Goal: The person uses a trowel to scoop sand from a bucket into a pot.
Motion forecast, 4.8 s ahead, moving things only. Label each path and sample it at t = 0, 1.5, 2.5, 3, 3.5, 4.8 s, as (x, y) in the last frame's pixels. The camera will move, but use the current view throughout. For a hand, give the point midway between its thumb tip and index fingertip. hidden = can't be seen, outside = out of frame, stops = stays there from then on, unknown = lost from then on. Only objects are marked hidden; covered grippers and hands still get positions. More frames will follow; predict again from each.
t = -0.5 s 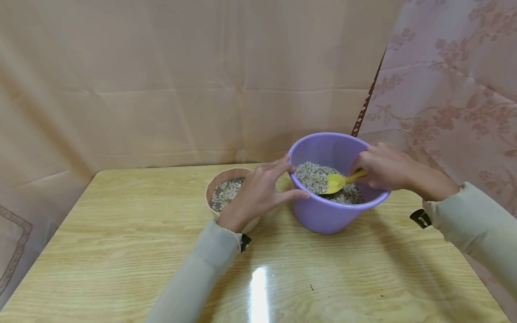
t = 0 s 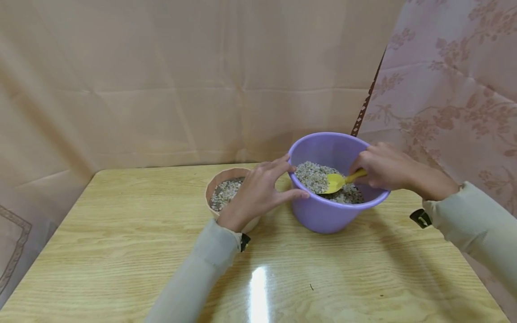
yellow plastic trowel: (339, 182) (333, 181) (331, 180) (330, 179) (330, 178) (333, 174)

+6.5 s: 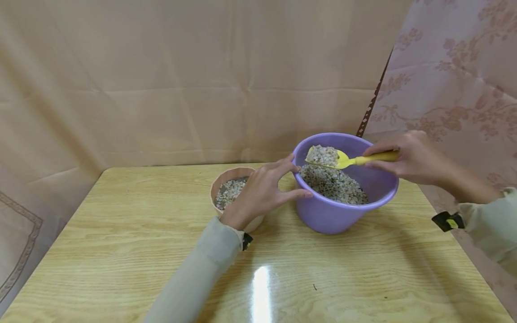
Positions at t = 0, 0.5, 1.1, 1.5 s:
left hand: (306, 187) (307, 184) (273, 179) (247, 182)
right hand: (366, 164) (368, 158) (371, 154) (365, 155)

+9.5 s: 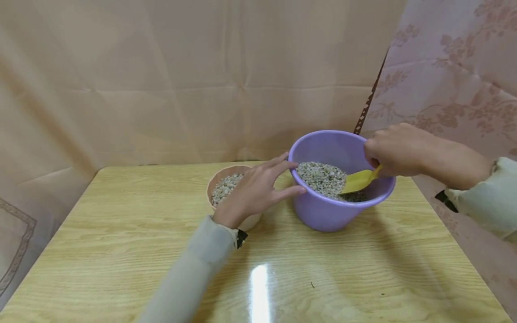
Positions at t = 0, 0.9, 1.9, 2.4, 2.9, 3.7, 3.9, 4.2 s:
yellow plastic trowel: (364, 179) (357, 181) (352, 182) (347, 183) (343, 182) (338, 181) stops
right hand: (378, 175) (371, 177) (365, 183) (358, 187) (354, 183) (348, 182) stops

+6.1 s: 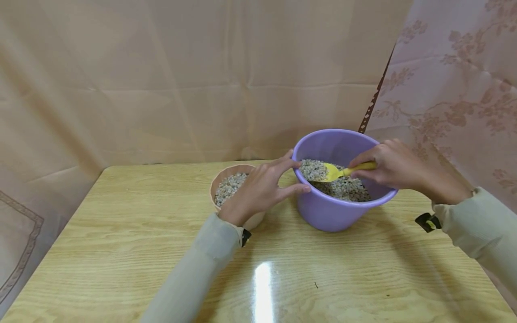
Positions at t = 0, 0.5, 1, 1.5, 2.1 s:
yellow plastic trowel: (335, 173) (336, 170) (338, 169) (341, 167) (345, 164)
right hand: (350, 175) (353, 172) (356, 171) (359, 170) (364, 166)

